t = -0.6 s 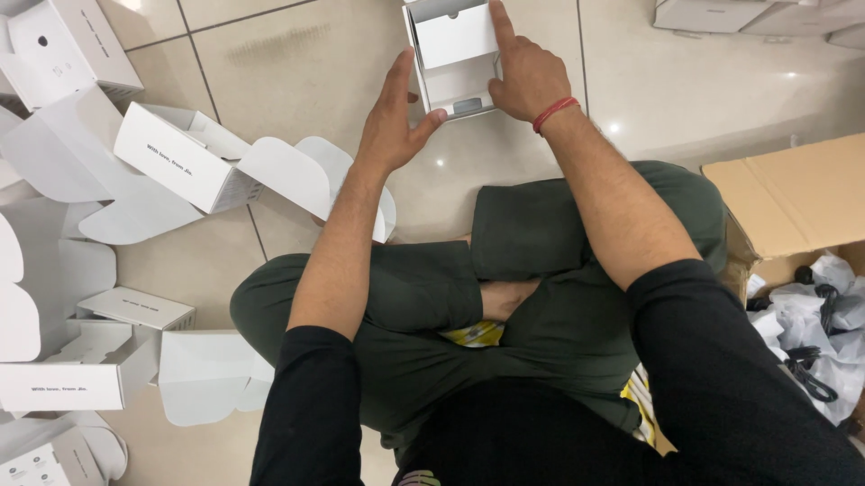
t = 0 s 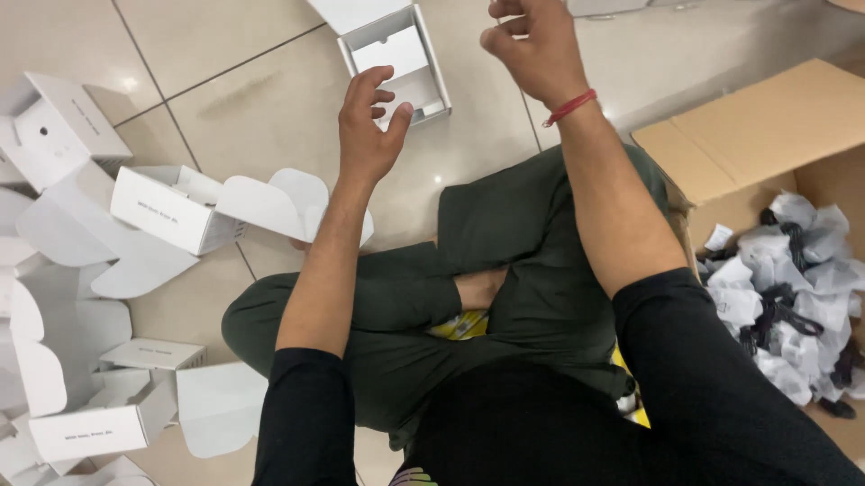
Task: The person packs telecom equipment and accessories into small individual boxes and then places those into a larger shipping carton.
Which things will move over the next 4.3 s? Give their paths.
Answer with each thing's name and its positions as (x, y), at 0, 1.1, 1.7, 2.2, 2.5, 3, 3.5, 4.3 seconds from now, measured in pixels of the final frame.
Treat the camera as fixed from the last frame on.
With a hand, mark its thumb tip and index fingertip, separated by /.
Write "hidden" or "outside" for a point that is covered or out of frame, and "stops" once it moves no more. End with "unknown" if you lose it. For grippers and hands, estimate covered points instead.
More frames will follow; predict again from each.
coiled black cable: hidden hidden (469, 88) (372, 94) (388, 122) (385, 115) stops
accessory in translucent plastic wrap: hidden hidden (739, 80) (411, 94) (414, 89) (393, 92) (380, 101) (393, 101)
left hand: (412, 108)/(395, 70) (700, 217)/(696, 212) (480, 122)/(477, 103) (362, 115)/(359, 99) (375, 131)/(370, 119) (372, 127)/(367, 121) (376, 125)/(363, 108) (371, 133)/(352, 97)
right hand: (492, 41)/outside (786, 181)/(796, 159) (770, 74)/(784, 44) (410, 101)/(414, 73) (421, 95)/(420, 76) (418, 92)/(407, 87) (407, 98)/(398, 98) (409, 95)/(405, 87)

